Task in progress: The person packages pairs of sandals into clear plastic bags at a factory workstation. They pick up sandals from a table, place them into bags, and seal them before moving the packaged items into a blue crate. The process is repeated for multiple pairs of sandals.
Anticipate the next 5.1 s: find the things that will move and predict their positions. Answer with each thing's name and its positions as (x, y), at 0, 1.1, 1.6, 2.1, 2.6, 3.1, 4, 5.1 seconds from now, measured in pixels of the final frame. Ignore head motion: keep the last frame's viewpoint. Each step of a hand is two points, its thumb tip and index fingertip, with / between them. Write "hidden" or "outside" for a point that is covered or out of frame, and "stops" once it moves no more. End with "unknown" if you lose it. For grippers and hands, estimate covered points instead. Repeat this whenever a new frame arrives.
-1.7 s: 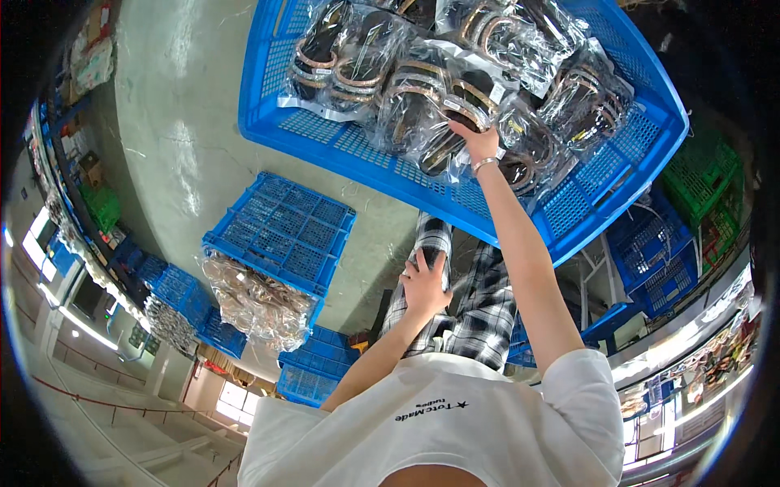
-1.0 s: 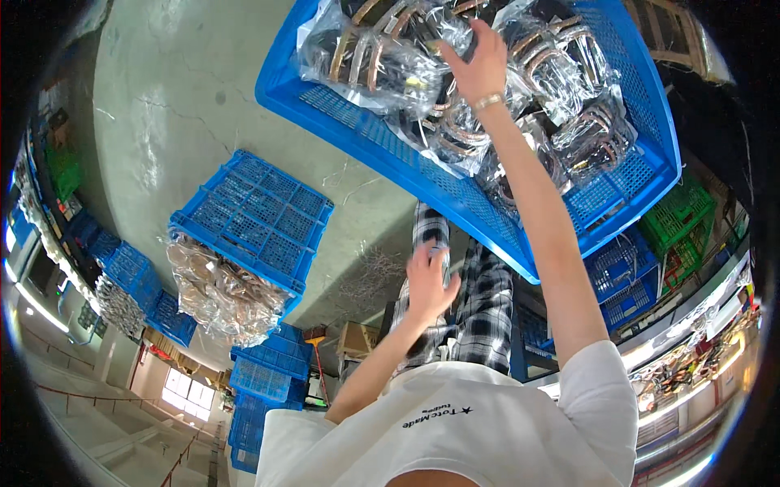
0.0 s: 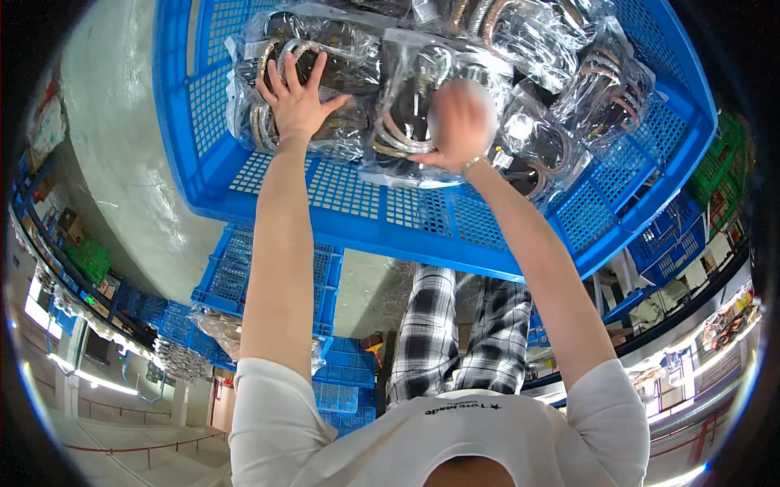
bagged pair of black sandals: (436, 107) (466, 138) outside outside hidden hidden hidden hidden
bagged pair of black sandals: hidden hidden (413, 140) (421, 123) outside outside outside outside
left hand: (347, 95)/(328, 53) (368, 201)/(364, 209) (372, 203)/(366, 209) (373, 203)/(367, 209) (375, 200)/(369, 207) (391, 222)/(381, 211) outside (460, 356)/(456, 334)
right hand: (413, 158)/(442, 92) (463, 158)/(484, 139) (433, 55)/(480, 44) (454, 137)/(478, 127) (397, 8)/outside (505, 350)/(510, 342) (496, 275)/(523, 261) (491, 310)/(494, 301)

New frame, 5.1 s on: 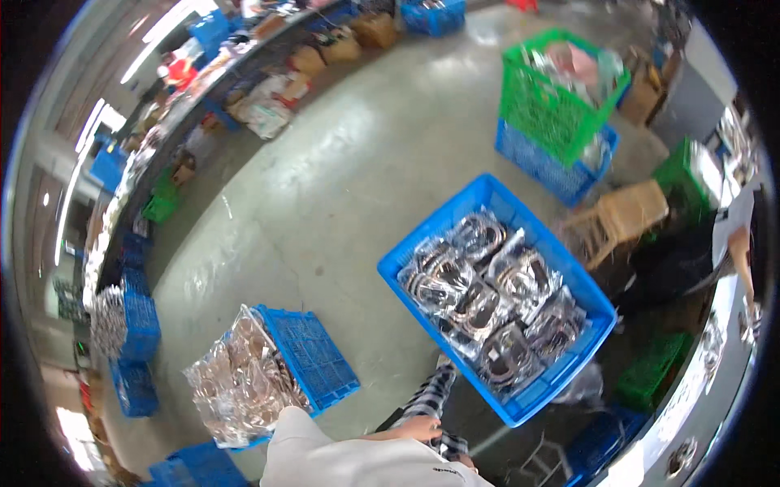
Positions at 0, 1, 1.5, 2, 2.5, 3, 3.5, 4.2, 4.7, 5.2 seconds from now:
left hand: (436, 436)/(437, 425) (460, 486)/(461, 479) (584, 483)/(586, 481) (660, 473)/(673, 465) (658, 484)/(656, 483) unknown
right hand: (448, 460)/(452, 459) outside outside outside outside outside outside outside outside outside

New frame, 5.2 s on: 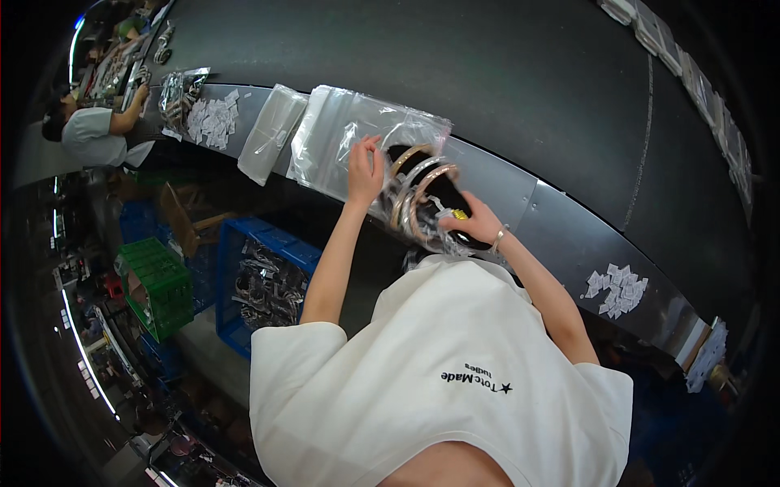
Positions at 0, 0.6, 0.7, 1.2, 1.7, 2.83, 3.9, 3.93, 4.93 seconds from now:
black sandal with glittery straps: (436, 189) (442, 197) (467, 186) (522, 148) (574, 134) (535, 181) (537, 193) (537, 195) (524, 221)
black sandal in plastic sleeve: (414, 213) (420, 220) (444, 209) (484, 153) (524, 136) (497, 174) (502, 189) (500, 192) (485, 223)
clear plastic bag: (378, 152) (403, 147) (434, 128) (516, 120) (553, 116) (519, 160) (521, 174) (521, 176) (505, 199)
small white sachet: (445, 217) hidden hidden hidden (553, 169) hidden hidden hidden hidden
left hand: (374, 150)/(373, 149) (413, 162)/(418, 151) (435, 164)/(442, 151) (508, 225)/(525, 210) (516, 211)/(519, 194) (469, 212)/(478, 219) (477, 227)/(478, 221) (478, 227)/(479, 221) (463, 233)/(462, 238)
right hand: (445, 219)/(460, 197) (452, 222)/(460, 201) (466, 212)/(473, 197) (522, 182)/(525, 174) (555, 169)/(556, 162) (471, 222)/(477, 218) (550, 250)/(548, 244) (553, 249)/(551, 242) (531, 246)/(528, 251)

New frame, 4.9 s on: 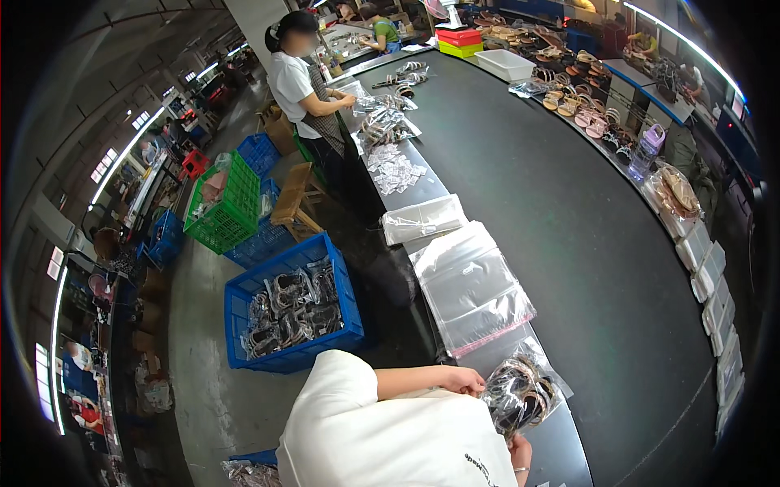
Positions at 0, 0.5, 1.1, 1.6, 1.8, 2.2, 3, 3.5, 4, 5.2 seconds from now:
black sandal with glittery straps: (534, 402) (601, 417) outside hidden hidden hidden hidden hidden hidden hidden
black sandal in plastic sleeve: (512, 384) (576, 404) outside hidden hidden hidden hidden hidden hidden hidden
clear plastic bag: (525, 390) (592, 406) outside outside hidden hidden hidden hidden hidden hidden
black sandal with glittery straps: hidden hidden hidden hidden hidden hidden hidden hidden (500, 125) (576, 256)
black sandal in plastic sleeve: hidden hidden hidden hidden hidden hidden (431, 121) (438, 139) (489, 185) (489, 185)
small white sachet: hidden hidden hidden hidden hidden hidden (563, 474) (513, 235) (509, 166) (570, 289)
left hand: (484, 389)/(480, 392) (531, 433)/(542, 429) (483, 390)/(487, 389) (436, 356)/(440, 356) (432, 365)/(436, 364) (432, 356)/(437, 354) (380, 276)/(384, 274) (435, 156)/(428, 143) (476, 152)/(479, 147) (547, 199)/(549, 191)
right hand: (518, 433)/(513, 435) (559, 457)/(559, 434) outside outside outside (554, 485)/outside (573, 472)/(570, 473) (520, 233)/(523, 235) (507, 168)/(511, 171) (574, 291)/(576, 293)

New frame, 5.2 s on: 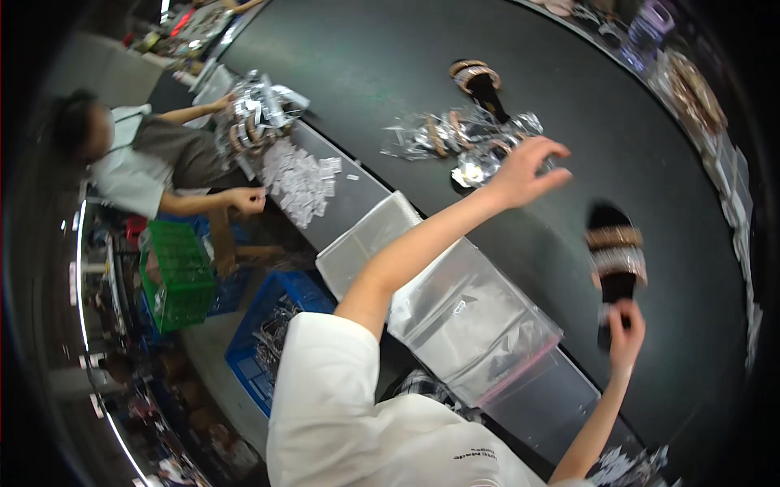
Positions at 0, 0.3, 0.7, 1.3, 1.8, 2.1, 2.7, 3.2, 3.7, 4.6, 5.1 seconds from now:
black sandal with glittery straps: (615, 268) (582, 400) (607, 377) (591, 344) (554, 354) (547, 367) (521, 383) (591, 378) (636, 390) (605, 381) (611, 377)
black sandal in plastic sleeve: (494, 156) (501, 160) (554, 214) (571, 353) (532, 368) (526, 371) (502, 392) (583, 379) (610, 392) (582, 386) (586, 390)
clear plastic bag: (475, 323) (475, 323) (475, 323) (467, 323) (478, 309) (484, 327) (506, 355) (613, 381) (634, 388) (596, 380) (600, 381)
small white sachet: (608, 312) (566, 417) (591, 392) (575, 386) (554, 382) (543, 398) (521, 405) (567, 411) (617, 414) hidden hidden
left hand: (557, 176)/(555, 156) (505, 188)/(481, 153) (557, 263)/(552, 227) (506, 346)/(506, 336) (503, 336)/(504, 327) (497, 341)/(496, 328) (491, 379)/(494, 374) (563, 443)/(576, 441) (564, 453)/(581, 425) (542, 404)/(544, 410) (544, 404)/(544, 408)
right hand: (614, 315)/(617, 317) (572, 416)/(576, 415) (594, 394)/(588, 386) (579, 388)/(585, 368) (558, 383)/(570, 366) (549, 402)/(560, 385) (523, 411)/(527, 396) (580, 416)/(585, 403) (623, 423)/(618, 412) (539, 415)/(545, 414) (543, 414)/(545, 411)

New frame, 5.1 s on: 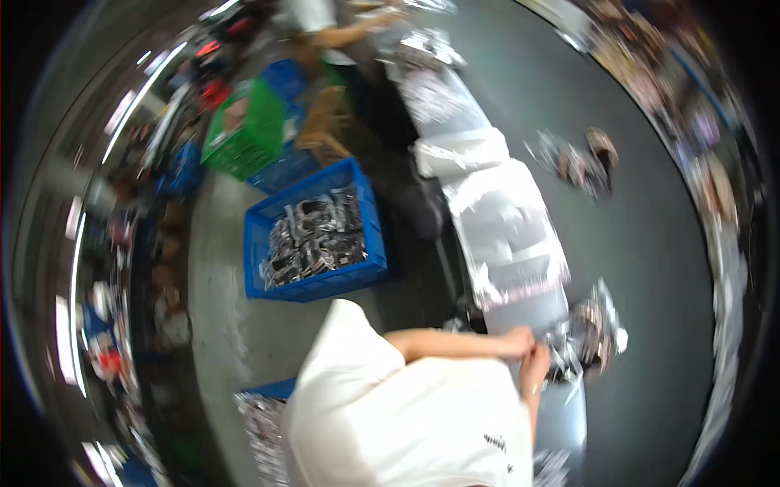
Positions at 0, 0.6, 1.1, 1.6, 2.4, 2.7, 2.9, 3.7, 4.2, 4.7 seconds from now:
black sandal with glittery straps: (591, 347) (580, 364) (596, 399) outside outside stops
black sandal in plastic sleeve: (573, 335) (575, 333) (605, 363) outside outside stops
clear plastic bag: (584, 337) (582, 347) (605, 380) outside outside stops
black sandal in plastic sleeve: (567, 163) (567, 163) (567, 163) (567, 163) (563, 145) (616, 251) (561, 329) (543, 325) (515, 317) (541, 285)
black sandal with glittery straps: (602, 153) (602, 153) (602, 153) (602, 153) (583, 160) (634, 274) (587, 347) (562, 332) (532, 319) (555, 306)
clear plastic bag: (506, 237) (506, 237) (506, 237) (506, 237) (506, 237) (506, 237) (506, 237) (506, 237) (511, 248) (567, 267)
small white sachet: hidden hidden hidden hidden (543, 470) (530, 476) (570, 447) (555, 344) (535, 331) hidden
left hand: (530, 342)/(526, 351) (526, 349)/(534, 353) (589, 363)/(580, 367) (612, 199)/(608, 183) (588, 140)/(587, 126) (639, 242)/(641, 230) (588, 328)/(597, 310) (543, 325)/(547, 300) (504, 248)/(503, 251) (544, 333)/(555, 332)
right hand: (527, 351)/(529, 349) (543, 412)/(551, 398) (587, 413)/(575, 411) outside (541, 467)/(539, 477) (533, 471)/(526, 480) (570, 444)/(564, 447) (548, 348)/(551, 352) (527, 333)/(536, 338) (547, 319)/(548, 315)

